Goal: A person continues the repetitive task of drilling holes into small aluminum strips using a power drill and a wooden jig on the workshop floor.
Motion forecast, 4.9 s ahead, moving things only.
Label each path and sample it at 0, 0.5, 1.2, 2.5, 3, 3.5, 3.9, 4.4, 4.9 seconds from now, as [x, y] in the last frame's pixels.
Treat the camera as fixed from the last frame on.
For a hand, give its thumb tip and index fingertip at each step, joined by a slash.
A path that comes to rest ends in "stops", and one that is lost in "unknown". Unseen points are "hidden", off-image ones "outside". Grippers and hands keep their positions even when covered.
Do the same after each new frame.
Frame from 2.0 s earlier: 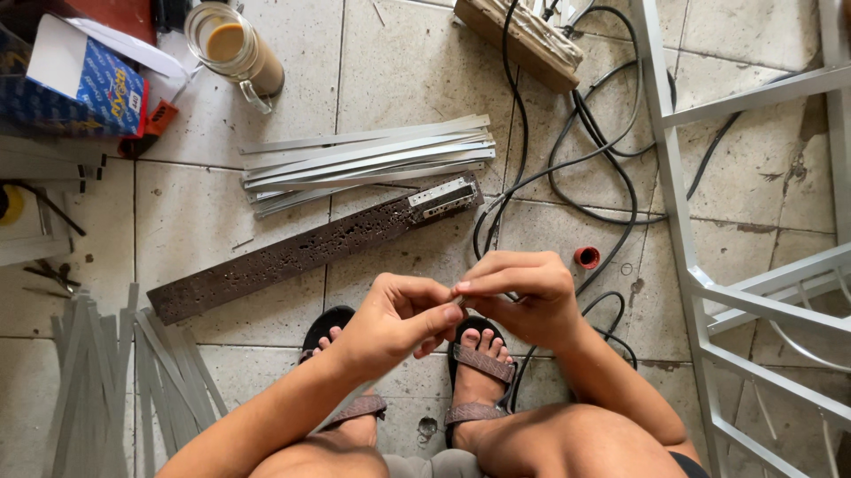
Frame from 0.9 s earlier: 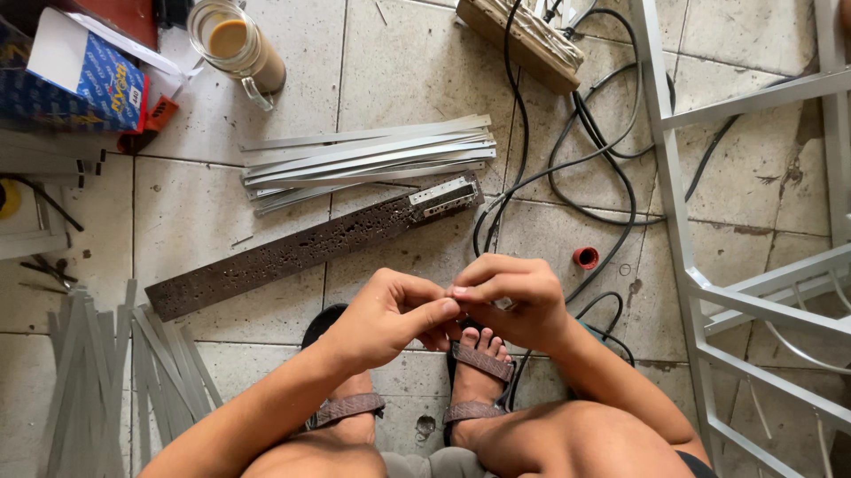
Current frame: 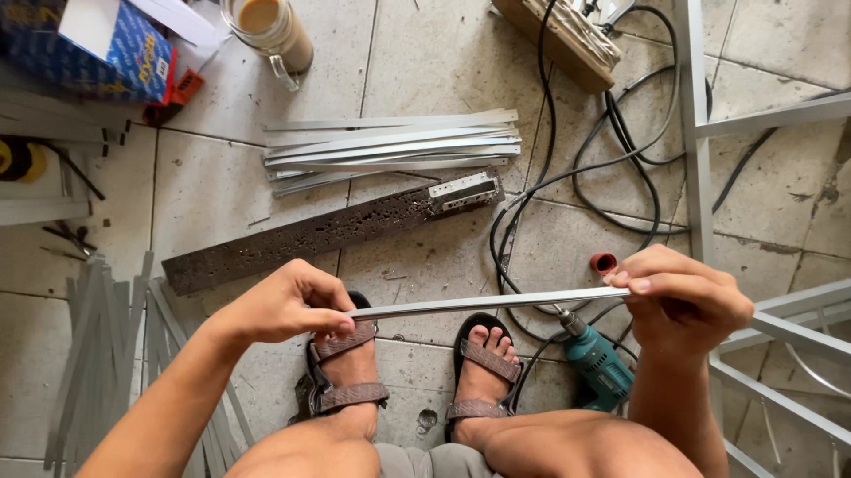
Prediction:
thin aluminum strip: [472, 303] [483, 292] [507, 301] [461, 298] [408, 349] [366, 390] [323, 324] [410, 255] [408, 256]
left hand: [353, 328]/[353, 328] [337, 332]/[343, 322] [341, 340]/[350, 324] [473, 299]/[485, 300] [465, 308]/[476, 314] [470, 309]/[461, 330] [470, 298]/[458, 295] [333, 268]/[333, 255] [277, 272]/[277, 256]
right hand: [622, 289]/[633, 285] [646, 267]/[667, 267] [695, 270]/[720, 274] [490, 289]/[499, 293] [475, 300]/[474, 299] [477, 314]/[468, 299] [480, 286]/[483, 303] [572, 236]/[573, 265] [574, 243]/[573, 269]

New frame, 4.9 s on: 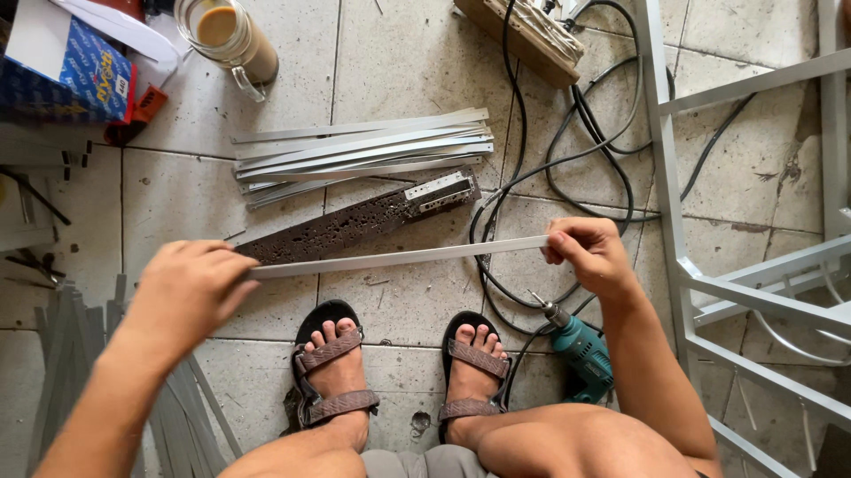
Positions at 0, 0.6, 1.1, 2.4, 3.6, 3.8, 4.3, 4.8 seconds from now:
thin aluminum strip: [386, 259] [300, 309] [430, 281] [343, 234] [351, 238] stops
left hand: [254, 284]/[253, 267] [441, 271]/[444, 262] [430, 280]/[434, 278] [361, 231]/[358, 226] [361, 239]/[360, 236] [361, 242]/[360, 237] [384, 242]/[379, 221] [410, 223]/[405, 225]
right hand: [548, 234]/[549, 260] [444, 257]/[448, 280] [449, 271]/[444, 248] [471, 187]/[466, 178] [467, 207]/[461, 191] [469, 204]/[461, 200] [469, 201]/[467, 204] [475, 205]/[467, 196]

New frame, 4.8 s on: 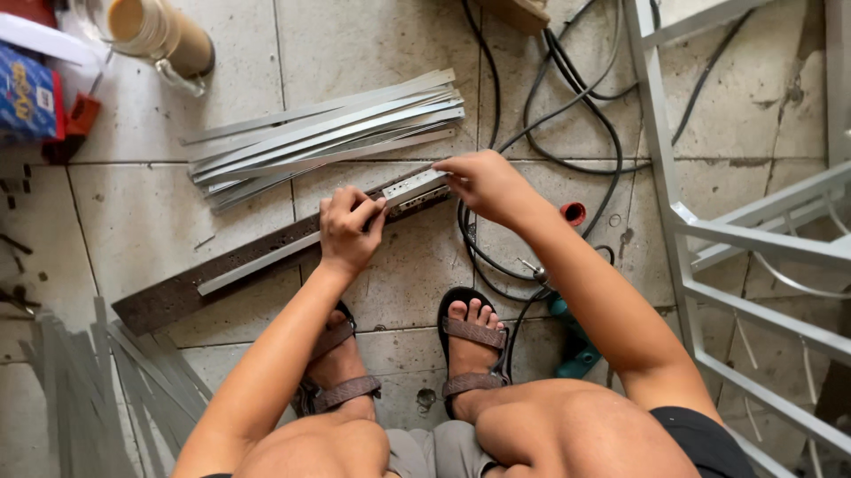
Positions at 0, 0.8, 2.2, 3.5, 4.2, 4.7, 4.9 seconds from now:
teal corded power drill: [572, 339] [590, 305] [517, 207] [438, 181] [427, 181] stops
right hand: [448, 180]/[437, 171] [588, 336]/[584, 323] [591, 249]/[568, 181] [545, 216]/[491, 155] [540, 213]/[488, 159] [540, 220]/[484, 165] [538, 220]/[483, 167]

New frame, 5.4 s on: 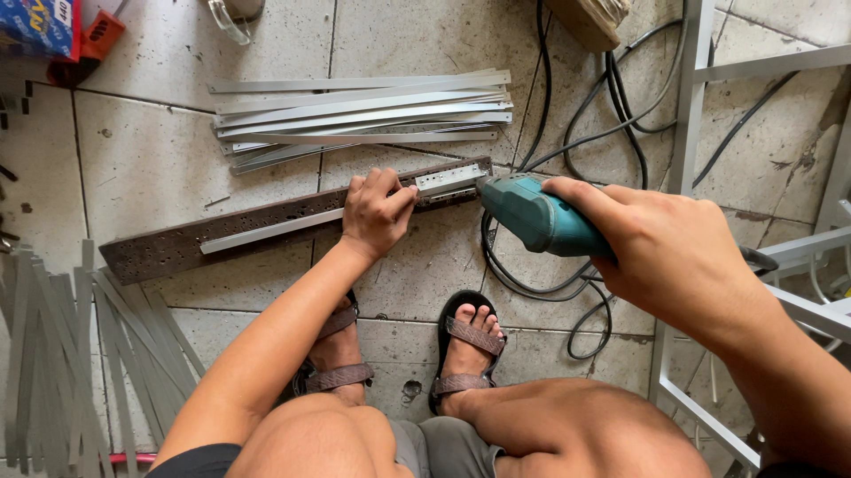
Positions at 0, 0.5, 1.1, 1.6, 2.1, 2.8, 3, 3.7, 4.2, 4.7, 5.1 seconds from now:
thin aluminum strip: [340, 214] [339, 213] [340, 213] [337, 211] [337, 211] [340, 211] [340, 222] [390, 308] [357, 311] [338, 247] [237, 240]
teal corded power drill: [544, 218] [542, 219] [541, 218] [539, 220] [550, 228] [613, 300] [589, 302] [612, 320] stops
left hand: [412, 191]/[408, 199] [412, 191]/[408, 198] [412, 192]/[408, 198] [410, 190]/[408, 198] [410, 191]/[406, 200] [410, 194]/[408, 189] [408, 200]/[408, 208] [425, 297]/[420, 295] [410, 289]/[405, 286] [341, 214]/[367, 213] [98, 207]/[110, 186]
right hand: [598, 252]/[554, 186] [600, 257]/[548, 189] [597, 257]/[546, 190] [592, 260]/[545, 193] [611, 278]/[566, 196] [610, 334]/[608, 321] [587, 332]/[574, 323] [512, 286]/[525, 253] [469, 255]/[467, 240] [452, 260]/[446, 223] [421, 302]/[417, 270]

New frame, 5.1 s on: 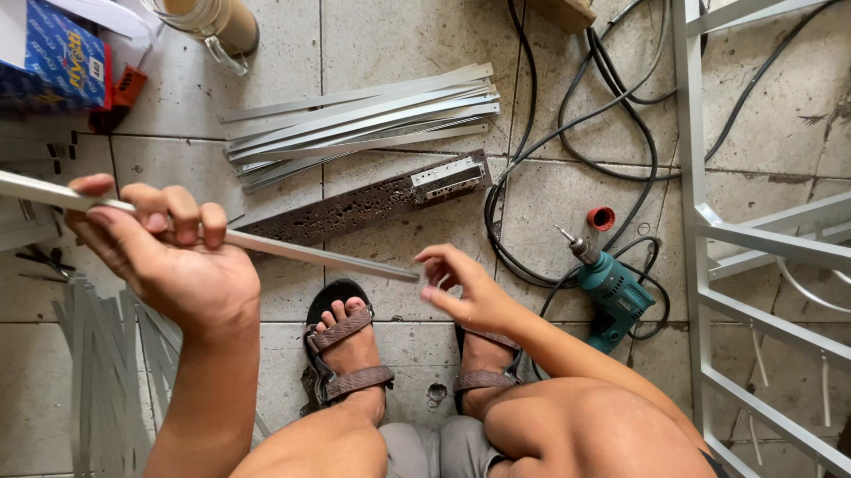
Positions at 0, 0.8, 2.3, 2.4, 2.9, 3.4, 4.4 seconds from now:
thin aluminum strip: [233, 236] [328, 297] [381, 353] [380, 355] [371, 365] [367, 366] [301, 297]
left hand: [102, 204]/[113, 187] [428, 335]/[431, 307] [446, 293]/[455, 299] [447, 294]/[455, 304] [451, 308]/[457, 322] [447, 305]/[459, 313] [429, 275]/[429, 270]
right hand: [422, 293]/[417, 263] [464, 262]/[459, 270] [450, 280]/[450, 284] [447, 286]/[450, 272] [447, 299]/[451, 300] [455, 295]/[454, 294] [448, 266]/[451, 278]

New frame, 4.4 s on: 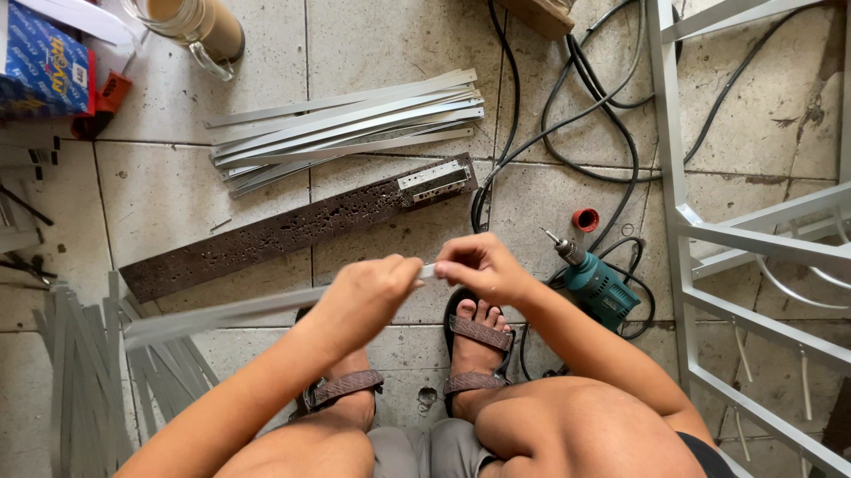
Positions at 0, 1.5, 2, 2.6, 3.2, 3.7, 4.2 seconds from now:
thin aluminum strip: [286, 301] [330, 219] stops
teal corded power drill: [598, 291] [598, 291] [598, 291] [598, 291] [598, 291] [601, 293] [627, 274]
left hand: [415, 278]/[416, 274] [350, 219]/[355, 212] [351, 218]/[354, 213] [374, 218]/[368, 198] [395, 196]/[389, 204] stops
right hand: [433, 269]/[437, 280] [460, 178]/[467, 178] [458, 170]/[459, 168] [455, 160]/[456, 171] [618, 244]/[628, 229] [612, 324]/[625, 317] [625, 314]/[660, 281]

